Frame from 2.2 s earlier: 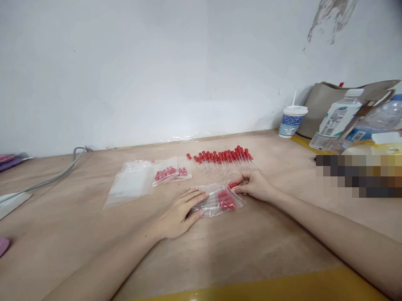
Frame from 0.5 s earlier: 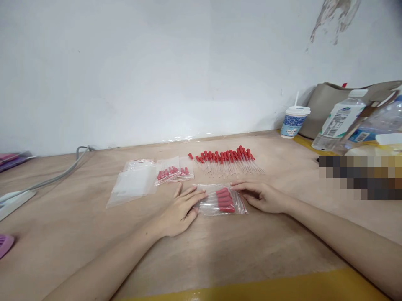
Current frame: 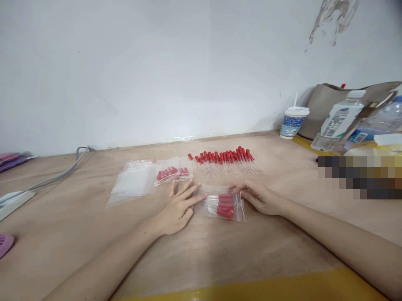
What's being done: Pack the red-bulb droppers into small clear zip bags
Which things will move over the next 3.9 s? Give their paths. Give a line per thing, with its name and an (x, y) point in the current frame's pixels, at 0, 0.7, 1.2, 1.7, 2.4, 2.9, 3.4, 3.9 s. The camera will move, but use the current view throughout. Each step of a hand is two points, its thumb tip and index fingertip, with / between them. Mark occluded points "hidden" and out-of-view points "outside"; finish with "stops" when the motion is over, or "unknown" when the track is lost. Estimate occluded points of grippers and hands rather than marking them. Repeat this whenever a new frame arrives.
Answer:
clear zip bag: (220, 203) (223, 202) (175, 167) stops
clear zip bag: (136, 180) (136, 180) (136, 177) (136, 170) (218, 209) (214, 203) (216, 200) (216, 200)
red-bulb dropper: hidden hidden hidden hidden hidden hidden (230, 148) (247, 174)
left hand: (189, 206)/(207, 195) (184, 191)/(188, 177) (147, 180)/(143, 177) (126, 170)/(127, 166) (204, 223)/(214, 205) (202, 215)/(209, 209) (200, 213)/(210, 206) (201, 214)/(211, 205)
right hand: (243, 192)/(236, 195) (244, 199)/(229, 194) (189, 167)/(186, 167) (223, 178)/(223, 180) (232, 168)/(231, 170) (224, 161)/(228, 163) (228, 149)/(230, 154) (242, 174)/(253, 162)

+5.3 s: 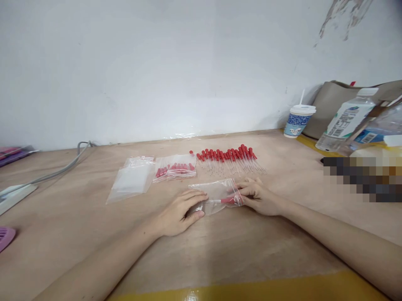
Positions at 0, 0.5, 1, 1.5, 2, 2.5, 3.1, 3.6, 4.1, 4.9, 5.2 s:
red-bulb dropper: hidden hidden hidden hidden (245, 177) (234, 192) (218, 199) (221, 202) stops
red-bulb dropper: hidden hidden hidden hidden hidden hidden hidden hidden hidden (239, 182) (230, 193)
right hand: (235, 196)/(230, 203) (239, 209)/(227, 204) (231, 163)/(233, 166) (227, 156)/(226, 148) (248, 171)/(255, 167) (243, 197)/(245, 192) (233, 197)/(225, 197) (228, 162)/(229, 164) (218, 150)/(220, 152) (250, 174)/(250, 175) (243, 192)/(242, 189)

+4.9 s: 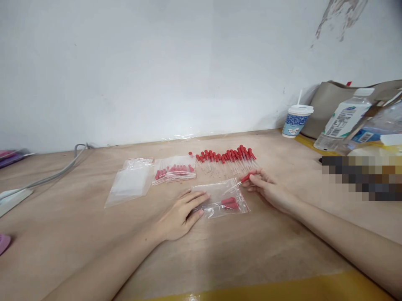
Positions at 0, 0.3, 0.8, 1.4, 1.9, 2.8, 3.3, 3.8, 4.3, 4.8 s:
red-bulb dropper: (239, 183) (230, 194) (220, 198) stops
red-bulb dropper: hidden hidden hidden hidden hidden (248, 166) (250, 179) (238, 188) (224, 196) (219, 197)
left hand: (202, 211)/(211, 196) (201, 212)/(212, 197) (202, 212)/(212, 198) (201, 213)/(211, 203) (203, 214)/(213, 205) (203, 213)/(213, 204) (202, 213)/(212, 202) stops
right hand: (249, 175)/(250, 175) (243, 193)/(242, 190) (240, 194)/(229, 193) (220, 165)/(222, 161) (224, 166)/(223, 161) (245, 158)/(253, 146) (247, 176)/(255, 169) (247, 187)/(241, 185) (239, 192)/(235, 190) (238, 185)/(235, 180)

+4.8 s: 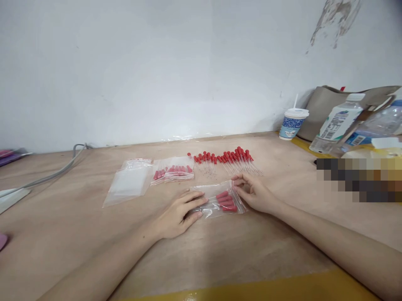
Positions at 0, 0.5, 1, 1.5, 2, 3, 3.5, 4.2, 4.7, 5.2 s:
clear zip bag: (218, 199) (220, 200) (220, 200) (220, 200) (219, 199) (216, 200) (216, 197) (217, 200) (213, 144) (178, 165)
red-bulb dropper: hidden hidden hidden (234, 156) (241, 175) (225, 191) (218, 193) (215, 192) hidden hidden
left hand: (200, 213)/(210, 201) (198, 213)/(208, 198) (199, 214)/(208, 202) (200, 214)/(210, 201) (200, 213)/(209, 200) (199, 213)/(208, 197) (199, 213)/(208, 197) (200, 214)/(208, 197) (165, 181)/(170, 173) (142, 181)/(138, 182)
right hand: (235, 186)/(233, 181) (216, 161)/(218, 162) (215, 162)/(216, 159) (232, 158)/(235, 142) (243, 171)/(248, 167) (234, 191)/(226, 189) (230, 187)/(231, 188) (226, 192)/(234, 195) (217, 147)/(217, 148) (176, 178)/(177, 175)

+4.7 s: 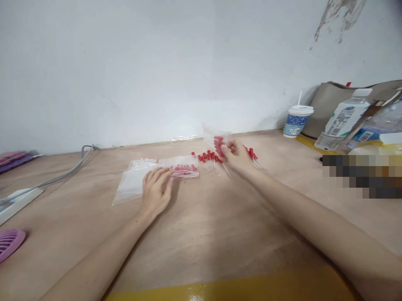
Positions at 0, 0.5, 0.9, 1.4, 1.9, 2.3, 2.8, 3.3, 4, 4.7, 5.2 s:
clear zip bag: (217, 142) (183, 164) stops
clear zip bag: (134, 181) (136, 175) (133, 156) (215, 199) (216, 198) (217, 198) (217, 196) (214, 196) (215, 196) (217, 194) (220, 195)
red-bulb dropper: hidden hidden hidden hidden (240, 163) (249, 174) (235, 195) (231, 197) (221, 197) (222, 203) (226, 203)
left hand: (171, 179)/(175, 172) (148, 180)/(144, 182) (132, 165)/(132, 163) (204, 207)/(212, 196) (204, 209)/(213, 198) (205, 209)/(213, 198) (206, 211)/(212, 192) (206, 210)/(213, 193) (207, 212)/(213, 196) (205, 207)/(207, 208) (204, 210)/(213, 207)
right hand: (222, 145)/(221, 146) (182, 176)/(183, 173) (225, 167)/(228, 169) (228, 169)/(230, 165) (236, 164)/(241, 146) (244, 172)/(252, 160) (246, 198)/(245, 193) (241, 201)/(241, 199) (233, 197)/(231, 201) (234, 199)/(238, 188) (239, 177)/(240, 180)

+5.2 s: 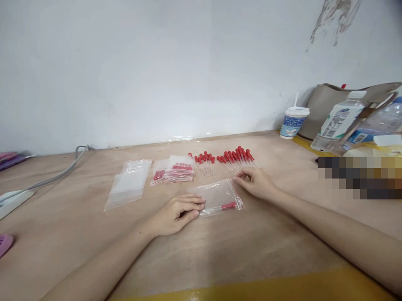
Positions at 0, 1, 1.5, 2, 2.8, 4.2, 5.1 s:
red-bulb dropper: hidden hidden (249, 174) (234, 193) (218, 201) stops
red-bulb dropper: hidden hidden hidden hidden hidden (251, 167) (231, 190)
left hand: (199, 212)/(209, 209) (199, 213)/(208, 204) (198, 213)/(207, 204) (200, 213)/(208, 196) (199, 212)/(209, 199) (199, 212)/(209, 201) (199, 211)/(209, 197)
right hand: (236, 179)/(237, 181) (221, 161)/(223, 163) (245, 171)/(254, 162) (244, 195)/(244, 191) (232, 194)/(231, 200) (249, 158)/(255, 153) (240, 192)/(236, 190)

